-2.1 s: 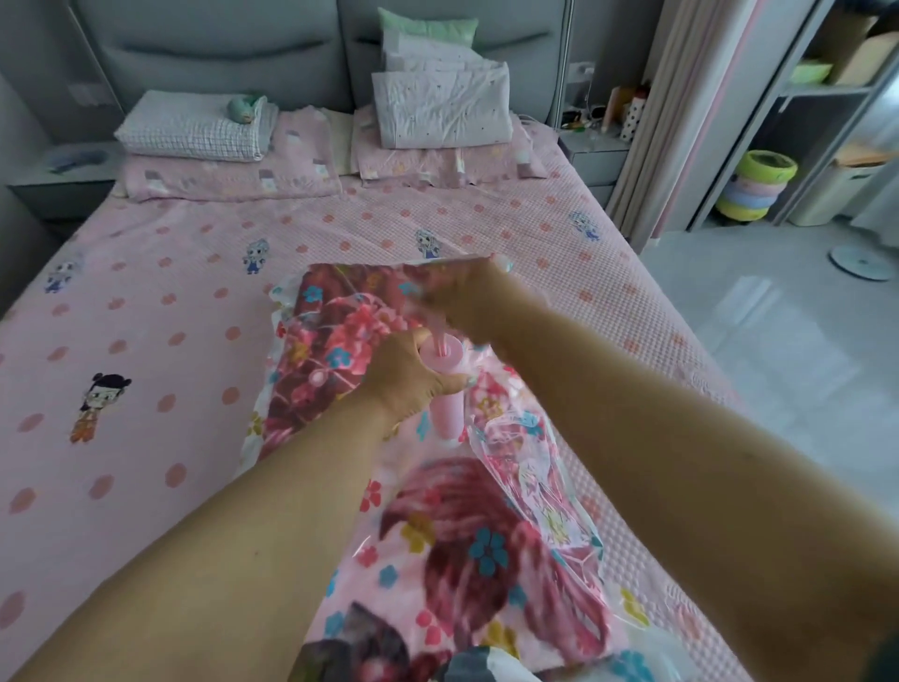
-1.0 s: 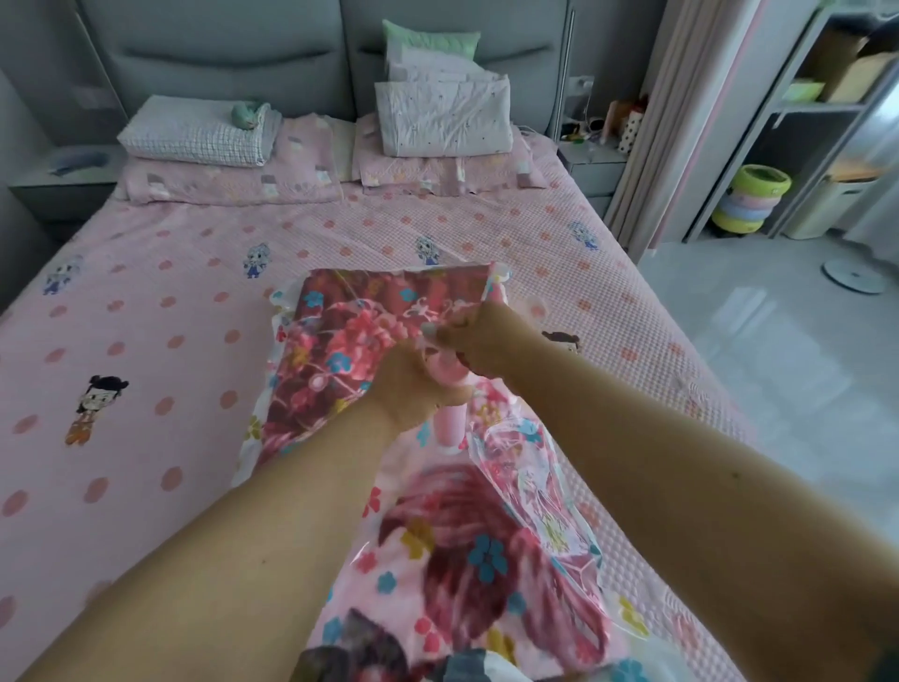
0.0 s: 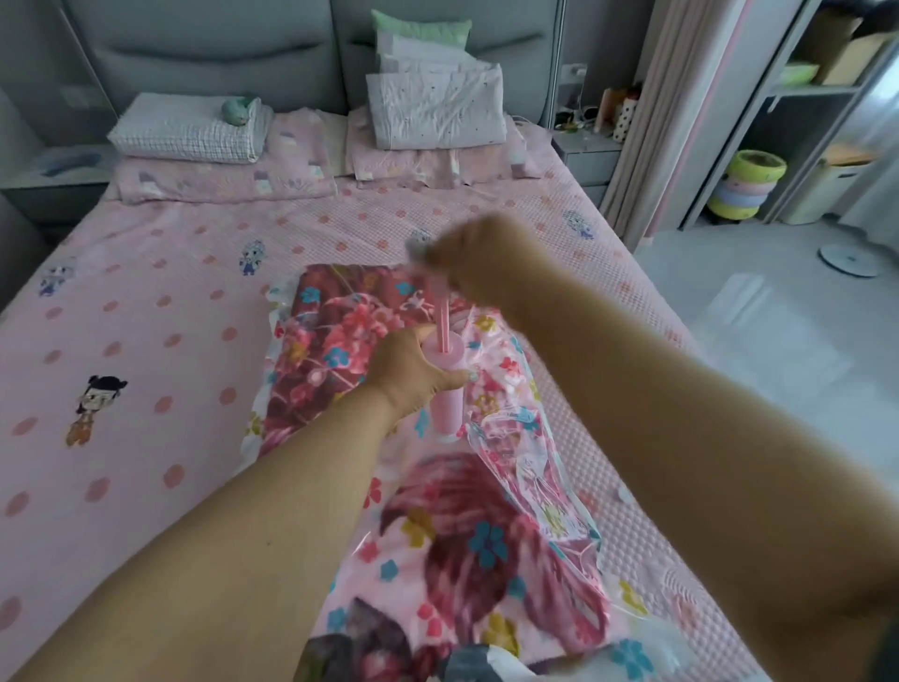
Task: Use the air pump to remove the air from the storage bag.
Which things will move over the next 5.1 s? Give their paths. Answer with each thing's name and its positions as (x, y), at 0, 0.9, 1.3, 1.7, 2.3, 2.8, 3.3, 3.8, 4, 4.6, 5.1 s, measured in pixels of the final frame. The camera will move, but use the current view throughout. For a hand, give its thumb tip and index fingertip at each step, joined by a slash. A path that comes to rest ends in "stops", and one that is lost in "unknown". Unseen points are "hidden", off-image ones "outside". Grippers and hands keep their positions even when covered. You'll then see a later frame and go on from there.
pink hand air pump: (445, 353) (441, 360) (438, 355) (438, 359) (443, 367) (441, 355) (442, 370) (439, 352) (443, 367) (440, 353) (443, 371)
right hand: (420, 261)/(419, 281) (401, 256)/(406, 239) (380, 211)/(410, 245) (362, 203)/(403, 252) (410, 273)/(429, 311) (393, 217)/(417, 247) (417, 321)/(445, 347) (390, 202)/(421, 242) (416, 316)/(444, 340) (387, 245)/(421, 260) (405, 334)/(418, 337)

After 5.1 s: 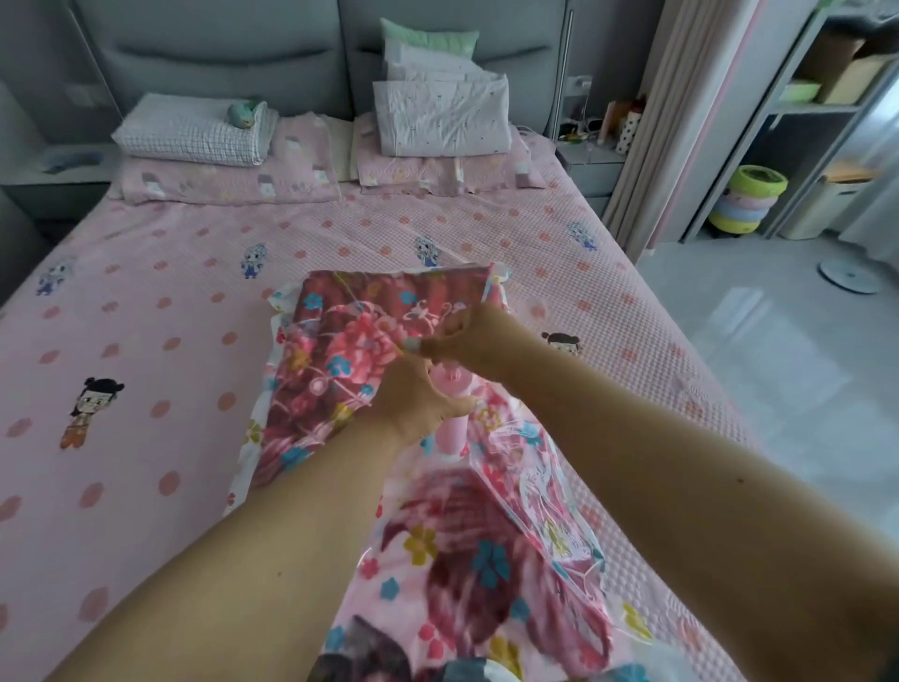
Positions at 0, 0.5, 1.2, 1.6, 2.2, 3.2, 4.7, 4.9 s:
pink hand air pump: (451, 385) (450, 367) (447, 371) (446, 366) (446, 381) (453, 382) (447, 385) (443, 368)
right hand: (414, 348)/(427, 351) (382, 213)/(409, 252) (395, 253)/(428, 280) (374, 198)/(395, 223) (399, 323)/(416, 325) (411, 322)/(446, 345) (400, 340)/(430, 362) (378, 189)/(392, 227)

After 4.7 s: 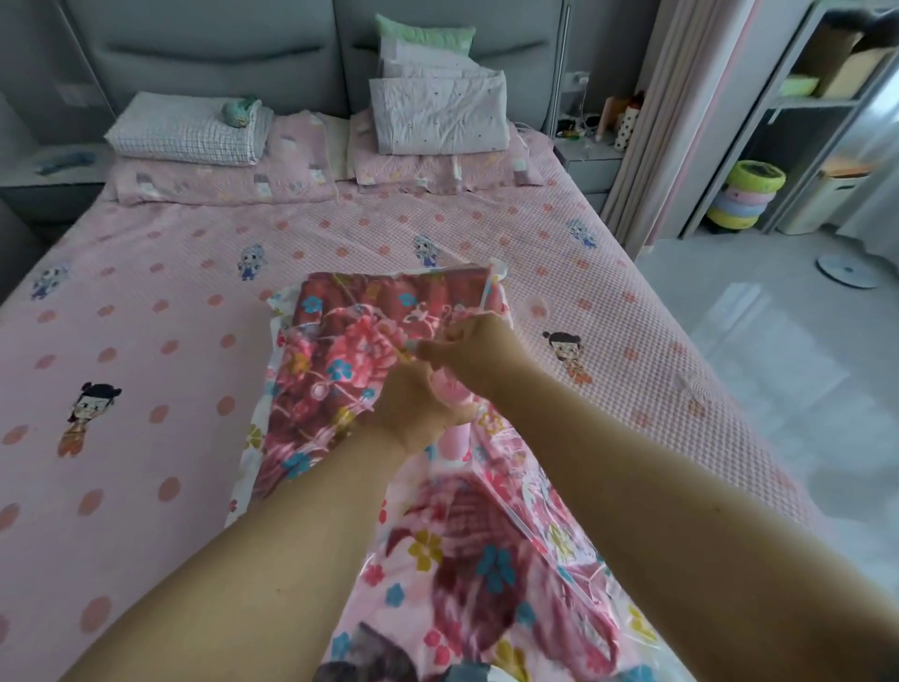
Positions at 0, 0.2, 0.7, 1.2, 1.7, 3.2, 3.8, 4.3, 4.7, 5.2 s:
right hand: (405, 347)/(436, 369) (383, 194)/(397, 232) (406, 348)/(440, 365) (403, 307)/(435, 329) (369, 235)/(416, 276) (378, 283)/(435, 316) (377, 279)/(408, 300) (393, 326)/(444, 348) (398, 345)/(440, 360) (394, 314)/(416, 316)

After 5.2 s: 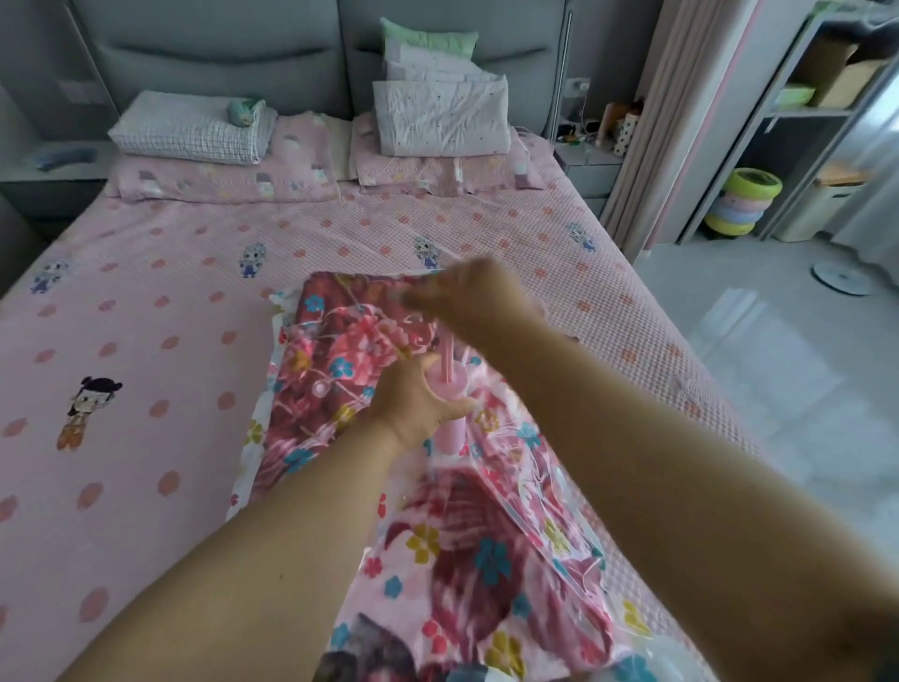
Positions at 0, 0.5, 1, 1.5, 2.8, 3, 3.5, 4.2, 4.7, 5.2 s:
right hand: (398, 306)/(420, 309) (384, 212)/(414, 249) (410, 346)/(446, 363) (380, 269)/(428, 306) (407, 340)/(450, 364) (389, 241)/(420, 278) (405, 297)/(447, 328) (407, 265)/(449, 304) (416, 350)/(462, 367) (394, 239)/(440, 285)

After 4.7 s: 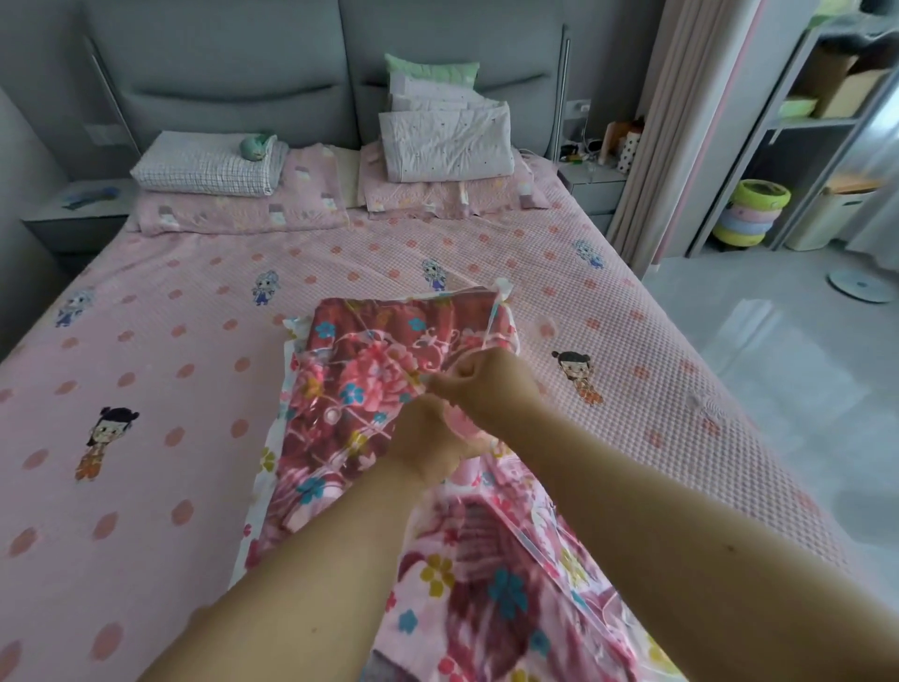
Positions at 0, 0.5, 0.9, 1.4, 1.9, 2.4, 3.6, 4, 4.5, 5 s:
right hand: (424, 378)/(470, 394) (399, 272)/(445, 315) (416, 266)/(458, 307) (412, 344)/(455, 375) (409, 333)/(452, 363) (402, 268)/(447, 315) (416, 371)/(459, 396) (417, 381)/(458, 410) (395, 268)/(436, 315) (402, 330)/(443, 366)

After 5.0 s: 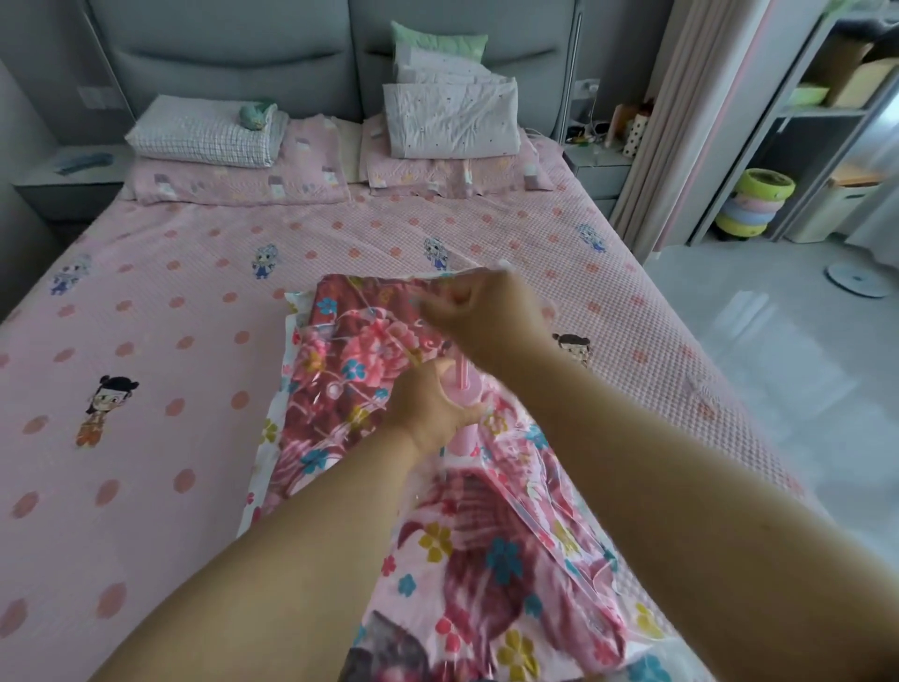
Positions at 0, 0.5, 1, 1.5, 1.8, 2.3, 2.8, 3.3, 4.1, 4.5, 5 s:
right hand: (416, 298)/(457, 334) (426, 330)/(462, 361) (404, 208)/(459, 273) (434, 306)/(451, 336) (422, 208)/(451, 267) (436, 338)/(457, 374) (419, 266)/(453, 308) (422, 242)/(458, 291) (431, 309)/(448, 344) (439, 326)/(461, 363) (423, 263)/(454, 306)

